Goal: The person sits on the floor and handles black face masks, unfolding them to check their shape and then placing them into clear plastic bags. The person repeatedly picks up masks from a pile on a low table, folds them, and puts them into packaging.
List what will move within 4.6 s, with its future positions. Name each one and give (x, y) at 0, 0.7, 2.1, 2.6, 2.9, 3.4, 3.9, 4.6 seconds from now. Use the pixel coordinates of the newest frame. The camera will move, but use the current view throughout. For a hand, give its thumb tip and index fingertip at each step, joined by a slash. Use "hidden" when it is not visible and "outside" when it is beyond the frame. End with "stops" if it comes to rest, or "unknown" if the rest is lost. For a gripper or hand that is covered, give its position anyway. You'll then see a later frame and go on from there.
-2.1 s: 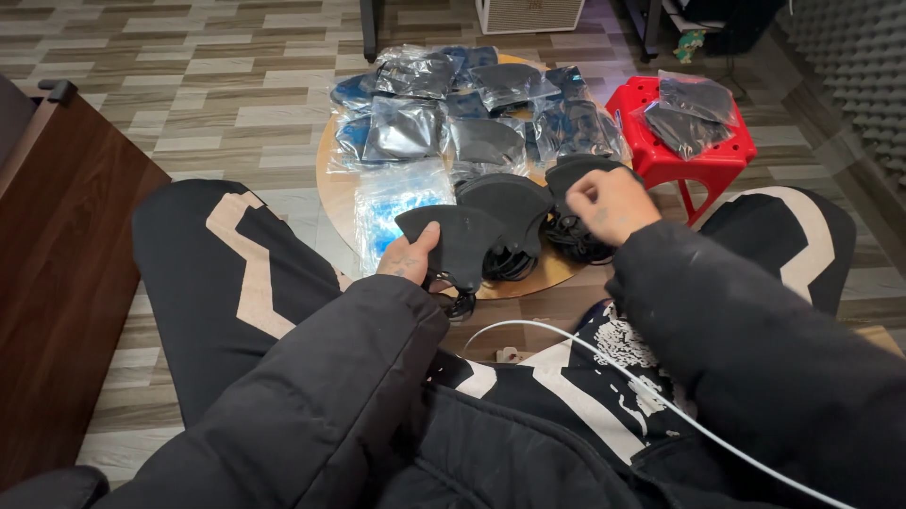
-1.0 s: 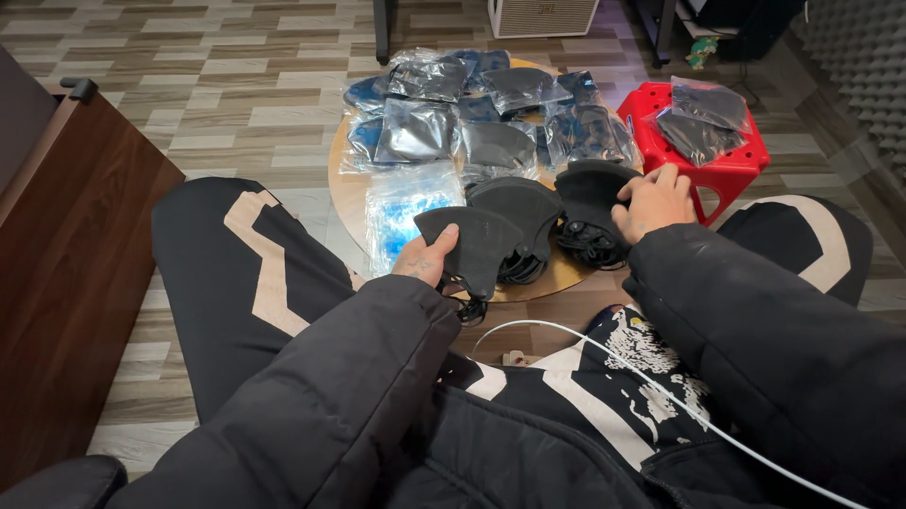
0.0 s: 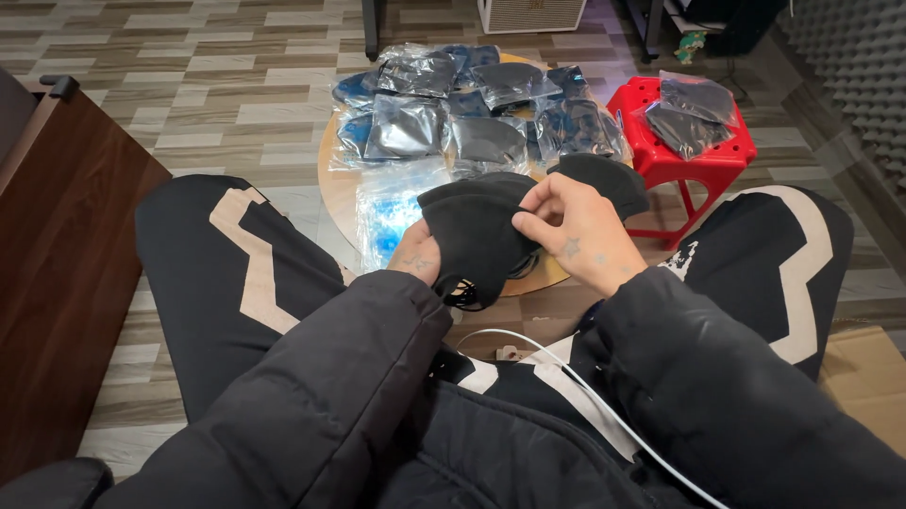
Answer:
stack of black face masks: (470, 226) (485, 241) (532, 190) (491, 233) (492, 234) (491, 237) (447, 233) (458, 227)
black face mask: (481, 240) (491, 244) (532, 187) (492, 234) (493, 234) (492, 237) (446, 233) (458, 227)
left hand: (467, 195)/(463, 199) (484, 210)/(493, 233) (492, 223)/(477, 196) (493, 218)/(484, 197) (444, 179)/(467, 170) (452, 175)/(489, 175) (437, 218)/(421, 224) (442, 211)/(431, 212)
right hand: (518, 225)/(521, 215) (515, 215)/(525, 206) (566, 173)/(565, 176) (513, 199)/(513, 214) (512, 207)/(508, 232) (501, 204)/(508, 236) (565, 204)/(567, 205) (605, 195)/(610, 189)

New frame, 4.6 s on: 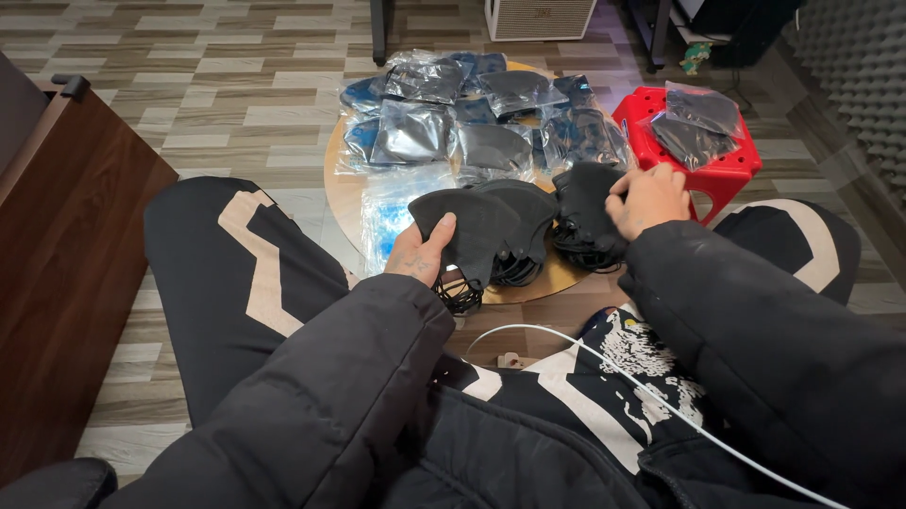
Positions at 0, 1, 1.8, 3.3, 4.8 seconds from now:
stack of black face masks: (466, 230) (480, 238) (492, 235) (464, 238) (488, 239)
black face mask: (597, 194) (488, 242) (497, 236) (464, 239) hidden
black face mask: hidden (606, 196) (606, 196) (606, 196) (495, 242)
left hand: (451, 214)/(439, 215) (463, 211)/(461, 214) (454, 177)/(472, 191) (456, 221)/(441, 229) (482, 217)/(478, 215)
right hand: (612, 202)/(617, 196) (508, 215)/(514, 205) (520, 208)/(514, 221) (598, 233)/(600, 216) (521, 223)/(530, 210)

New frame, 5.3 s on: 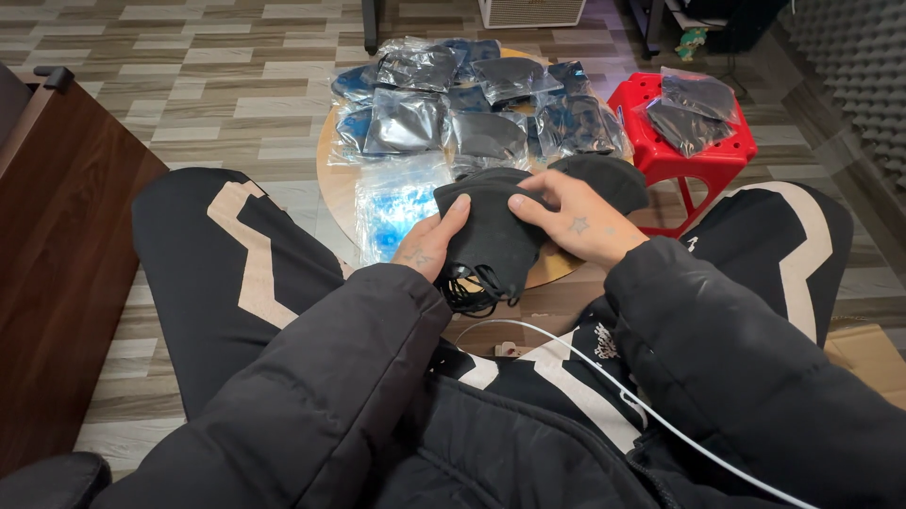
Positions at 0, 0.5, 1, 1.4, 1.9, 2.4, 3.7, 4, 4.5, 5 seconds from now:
stack of black face masks: (490, 230) (492, 225) (502, 222) (521, 206) (551, 219) (544, 222) (524, 115) (517, 141) (493, 200) (499, 184)
black face mask: (493, 232) (493, 225) (502, 223) (520, 206) (549, 220) (542, 222) hidden hidden hidden hidden
clear plastic bag: (402, 204) (402, 204) (402, 204) (402, 204) (402, 204) (410, 213) (481, 219) (498, 217) (492, 199) (496, 181)
left hand: (492, 190)/(481, 208) (440, 172)/(465, 162) (486, 211)/(479, 209) (449, 186)/(444, 205) (435, 248)/(402, 236) (383, 258)/(373, 231) (460, 186)/(434, 193) (476, 190)/(470, 183) (484, 181)/(477, 167) (446, 161)/(419, 121)
right hand: (514, 205)/(520, 194) (514, 195)/(518, 223) (508, 193)/(520, 214) (535, 201)/(539, 210) (562, 214)/(562, 215) (558, 214)/(557, 218) (545, 102)/(524, 68) (518, 131)/(492, 112) (510, 183)/(494, 172) (520, 179)/(508, 174)

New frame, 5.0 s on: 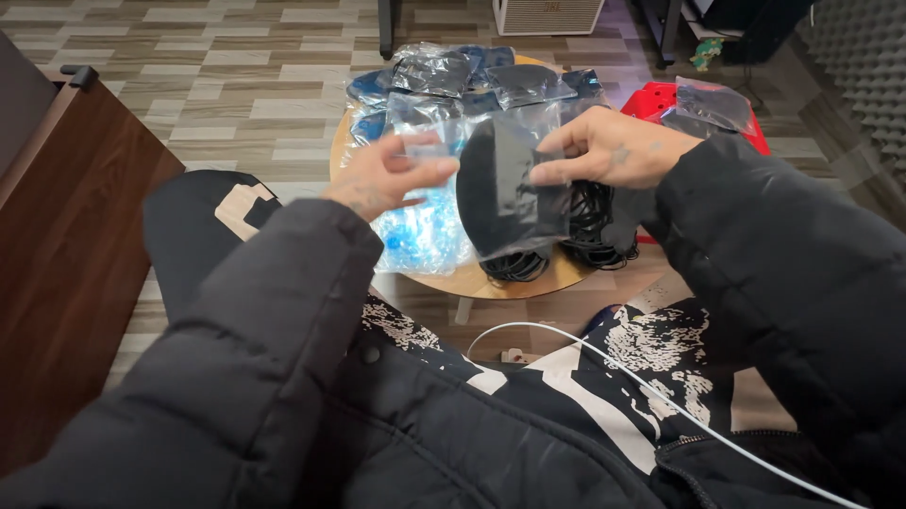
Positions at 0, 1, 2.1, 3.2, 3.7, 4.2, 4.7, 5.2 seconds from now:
stack of black face masks: (512, 188) (491, 136) hidden hidden hidden hidden hidden hidden
clear plastic bag: (512, 184) (487, 128) hidden hidden hidden hidden hidden hidden
left hand: (461, 164)/(435, 124) (453, 140)/(437, 135) (506, 240)/(495, 236) (500, 244)/(496, 244) (498, 255)/(492, 251) (494, 264)/(485, 259) (476, 263)/(472, 266) (483, 269)/(480, 265)
right hand: (534, 183)/(522, 178) (540, 208)/(524, 206) unknown

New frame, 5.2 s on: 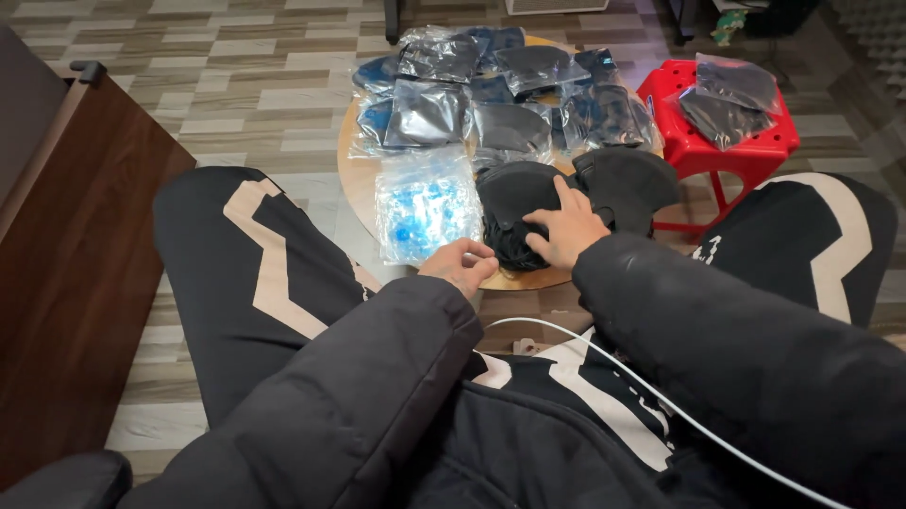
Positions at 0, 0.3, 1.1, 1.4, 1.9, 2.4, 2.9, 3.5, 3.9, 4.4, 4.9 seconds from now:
black face mask: (522, 197) (525, 194) (535, 196) (549, 199) (484, 242) (477, 252) (476, 254) (475, 252) (459, 235) (484, 245) hidden
black face mask: hidden hidden hidden hidden (531, 197) (531, 197) (531, 197) (540, 201) (573, 196) (501, 251) (502, 250)
left hand: (494, 260)/(491, 256) (491, 260)/(488, 255) (485, 255)/(484, 251) (491, 212)/(466, 205) (474, 220)/(449, 228) (462, 228)/(436, 233) (460, 231)/(437, 235) (458, 231)/(434, 233) (433, 221)/(417, 231) (486, 223)/(469, 228) (490, 206)/(467, 227)
right hand: (529, 236)/(528, 221) (531, 226)/(532, 215) (568, 185)/(572, 171) (591, 178)/(589, 170) (533, 221)/(520, 215) (539, 239)/(535, 222) (548, 227)/(548, 214) (574, 186)/(574, 179) (611, 173)/(610, 167) (522, 232)/(526, 230) (526, 222)/(526, 216)

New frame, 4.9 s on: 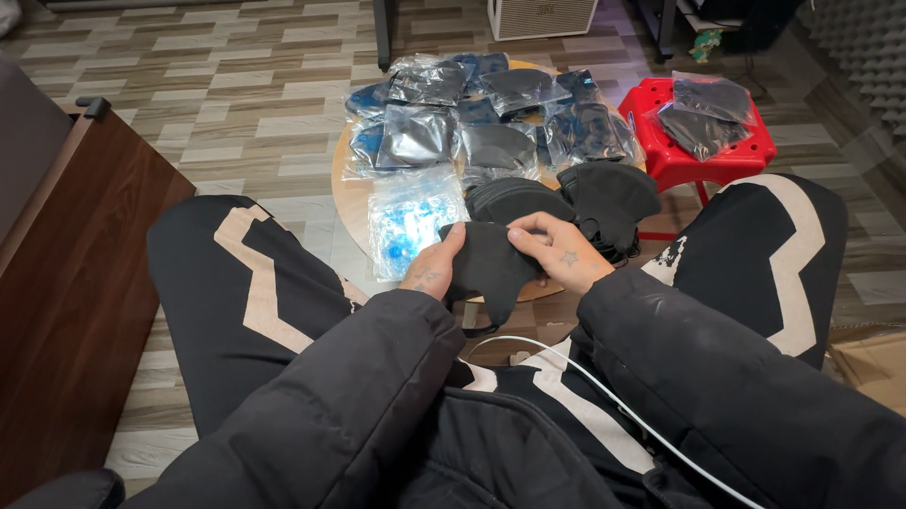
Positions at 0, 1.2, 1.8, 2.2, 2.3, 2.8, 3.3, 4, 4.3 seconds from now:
black face mask: (490, 262) (464, 256) (467, 259) (468, 259) (469, 259) (468, 262) hidden hidden hidden
black face mask: (520, 202) (520, 202) (520, 202) (520, 202) (519, 209) (533, 209) (488, 262) (490, 263) (496, 257)
left hand: (475, 219)/(456, 241) (444, 235)/(432, 248) (452, 234)/(435, 247) (447, 237)/(432, 252) (447, 238)/(432, 252) (448, 238)/(433, 255) (449, 231)/(434, 241) (474, 219)/(456, 238) (438, 205)/(460, 195)
right hand: (512, 234)/(512, 228) (520, 244)/(521, 236) (524, 234)/(530, 217) (534, 230)/(540, 218) (540, 228)/(549, 215) (566, 189)/(566, 183) (516, 241)/(507, 234) (511, 239)/(514, 232) (522, 230)/(511, 240)

